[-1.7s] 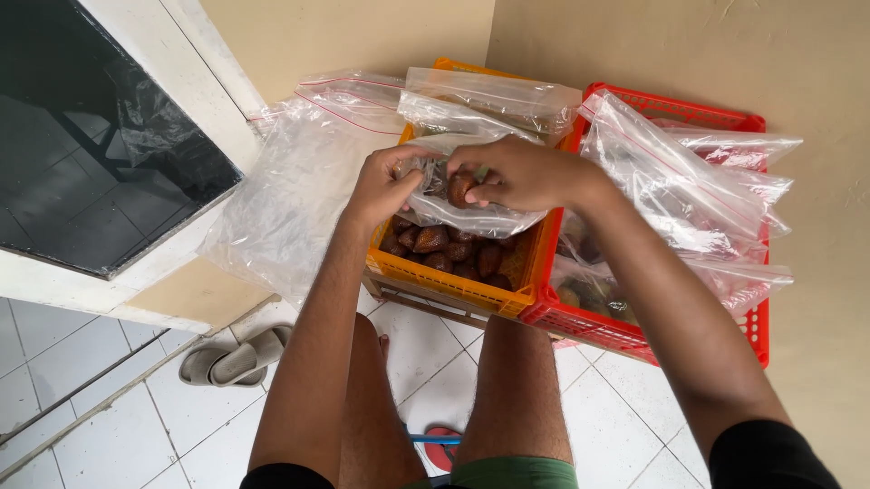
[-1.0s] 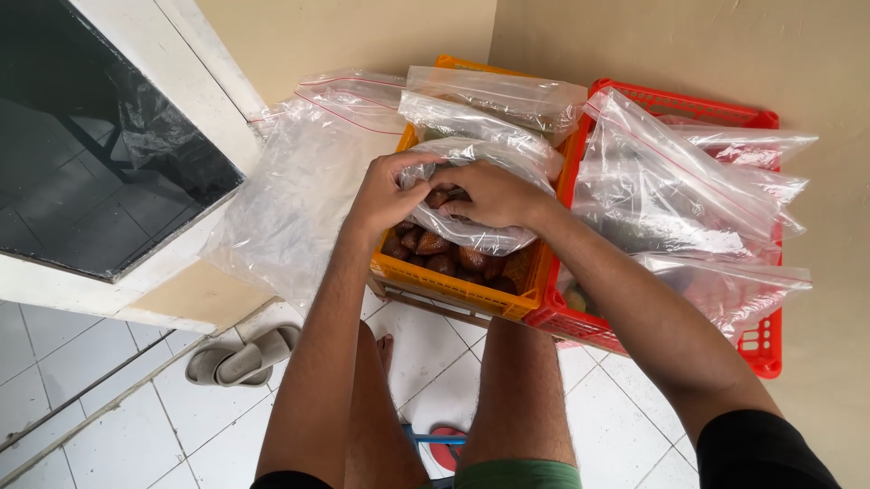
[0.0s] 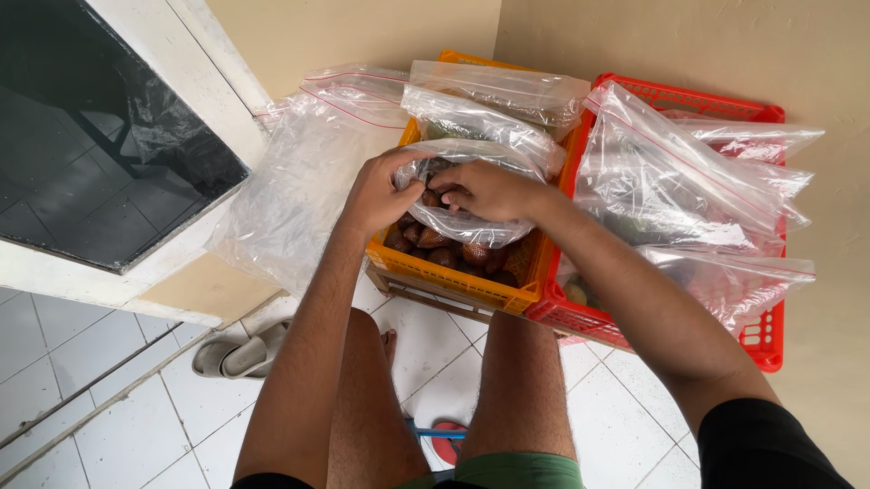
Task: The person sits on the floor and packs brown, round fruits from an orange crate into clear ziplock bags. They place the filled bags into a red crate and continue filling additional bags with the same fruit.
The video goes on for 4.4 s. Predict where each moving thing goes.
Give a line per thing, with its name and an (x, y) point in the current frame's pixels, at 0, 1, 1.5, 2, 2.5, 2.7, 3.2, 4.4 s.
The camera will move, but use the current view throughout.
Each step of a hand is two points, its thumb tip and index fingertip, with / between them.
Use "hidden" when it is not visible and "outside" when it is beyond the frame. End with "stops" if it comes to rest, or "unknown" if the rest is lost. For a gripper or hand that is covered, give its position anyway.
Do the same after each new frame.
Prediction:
clear ziplock bag with fruit: (465, 197) (469, 195) (465, 196) (467, 191) (471, 189) (471, 187) (464, 183) (468, 178)
brown round fruit: hidden (458, 228) (436, 184) (435, 184) (435, 185) (435, 184) (449, 197) (449, 197)
left hand: (418, 187)/(435, 158) (424, 187)/(434, 159) (418, 191)/(432, 155) (423, 198)/(437, 154) (423, 199)/(434, 151) (424, 194)/(432, 144) stops
right hand: (446, 194)/(429, 189) (467, 228)/(444, 208) (452, 197)/(428, 188) (444, 184)/(440, 174) (448, 186)/(441, 177) (448, 189)/(443, 179) (476, 238)/(463, 252) (471, 257)/(456, 240)

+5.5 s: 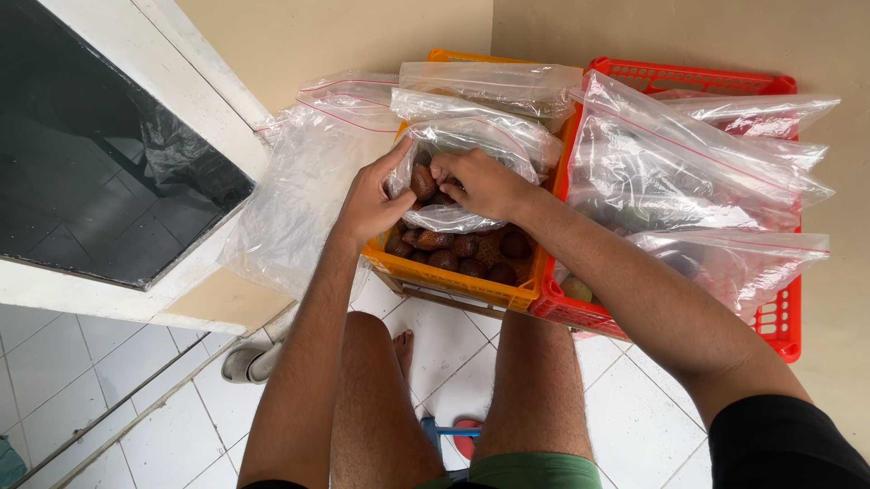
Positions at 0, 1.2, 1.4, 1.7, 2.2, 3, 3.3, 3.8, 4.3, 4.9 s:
right hand: (443, 189)/(434, 178) (438, 180)/(427, 184) (445, 178)/(432, 184) (492, 239)/(493, 244) (504, 261)/(502, 257) (452, 182)/(427, 148) (461, 183)/(438, 163) (448, 176)/(432, 161) (445, 182)/(424, 159) (491, 225)/(488, 224)

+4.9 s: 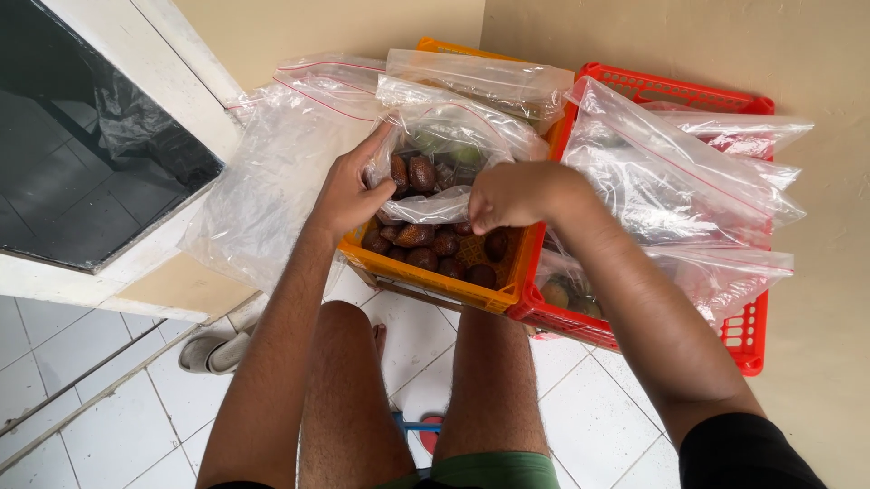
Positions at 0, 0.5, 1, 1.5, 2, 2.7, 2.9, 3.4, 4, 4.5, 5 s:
clear ziplock bag with fruit: (438, 166) (445, 165) (444, 166) (446, 172) (442, 169) (445, 178) (445, 178) (443, 176) (444, 173) (455, 180) (448, 175)
brown round fruit: hidden hidden (432, 158) (440, 175) (446, 189) (446, 196) stops
left hand: (388, 193)/(388, 124) (387, 193)/(391, 123) (390, 192)/(393, 123) (388, 194)/(391, 120) (388, 197)/(391, 117) (395, 204)/(407, 123) (397, 204)/(412, 126) (395, 203)/(405, 128) (399, 196)/(406, 122) (393, 197)/(399, 123) (393, 198)/(394, 121)
right hand: (474, 227)/(470, 226) (497, 259)/(494, 254) (443, 153)/(422, 139) (449, 208)/(445, 203) (444, 193)/(440, 188) (444, 174)/(436, 180) (449, 183)/(439, 187) (451, 177)/(444, 185) (452, 183)/(449, 186) (480, 139)/(492, 124) (484, 177)/(493, 142)

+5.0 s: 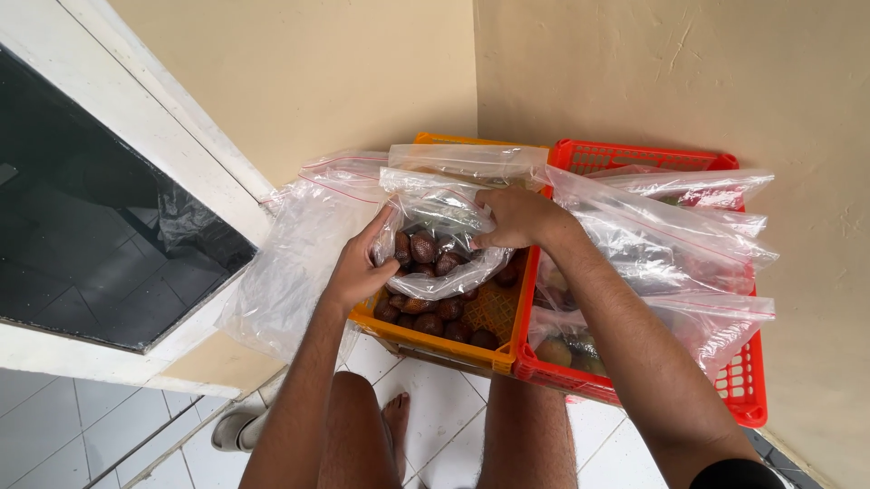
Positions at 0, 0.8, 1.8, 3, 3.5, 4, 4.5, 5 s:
clear ziplock bag with fruit: (440, 247) (439, 246) (440, 248) (439, 236) (433, 237) stops
left hand: (392, 271)/(390, 207) (393, 266)/(390, 200) (393, 265)/(391, 201) (358, 247)/(354, 226) (350, 236)/(327, 242) (301, 212)/(306, 191) (334, 208)/(317, 210) (334, 226)/(313, 231)
right hand: (473, 247)/(481, 215) (477, 221)/(476, 204) (470, 219)/(470, 201) (479, 204)/(471, 192) (470, 210)/(450, 181) (483, 179)/(469, 172) (467, 188)/(468, 147) (478, 166)/(478, 144)

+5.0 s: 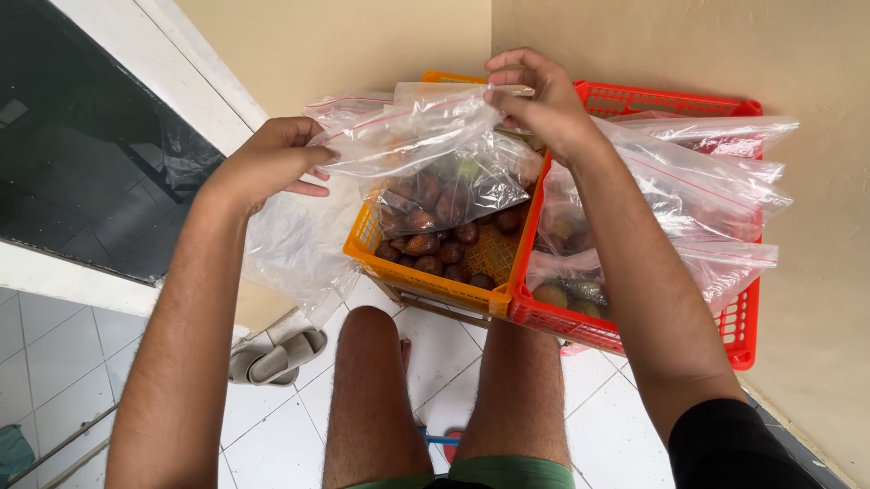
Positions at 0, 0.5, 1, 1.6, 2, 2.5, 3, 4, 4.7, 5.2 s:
clear ziplock bag with fruit: (435, 163) (431, 158) (432, 157) (429, 160) (431, 155) (417, 163) (435, 147) (439, 153) (420, 158) (407, 176)
left hand: (337, 153)/(316, 156) (324, 134)/(326, 118) (315, 119)/(325, 128) (269, 114)/(278, 109) (292, 98)/(294, 93) (270, 103)/(277, 97) (314, 96)/(319, 83) (267, 110)/(272, 96) (256, 144)/(275, 152) (265, 146)/(275, 131)
right hand: (487, 95)/(489, 72) (482, 88)/(510, 40) (495, 93)/(486, 81) (489, 107)/(500, 91) (483, 119)/(471, 84) (458, 121)/(466, 101) (498, 75)/(495, 41) (516, 71)/(528, 27) (504, 103)/(511, 73) (477, 104)/(471, 87)

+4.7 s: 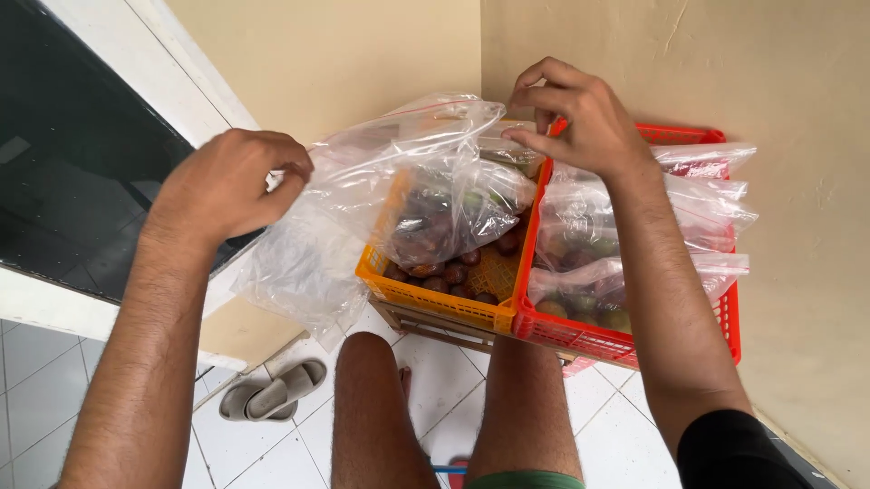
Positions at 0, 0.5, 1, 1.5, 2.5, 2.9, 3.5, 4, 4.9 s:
clear ziplock bag with fruit: (432, 183) (421, 199) (403, 243) (413, 237) (430, 208) (449, 200) (447, 177) (435, 199) (416, 210)
left hand: (290, 173)/(304, 180) (299, 175)/(305, 162) (281, 199)/(291, 192) (280, 187)/(297, 183) (299, 140)/(306, 144) (342, 131)/(332, 123) (334, 112)/(321, 89) (358, 126)/(341, 122) (349, 140)/(353, 149)
right hand: (505, 136)/(510, 111) (481, 136)/(476, 123) (511, 185)/(506, 194) (530, 182)/(524, 176) (564, 137)/(571, 118) (581, 115)/(598, 115) (596, 80)/(599, 78) (387, 139)/(387, 114) (358, 133)/(367, 134)

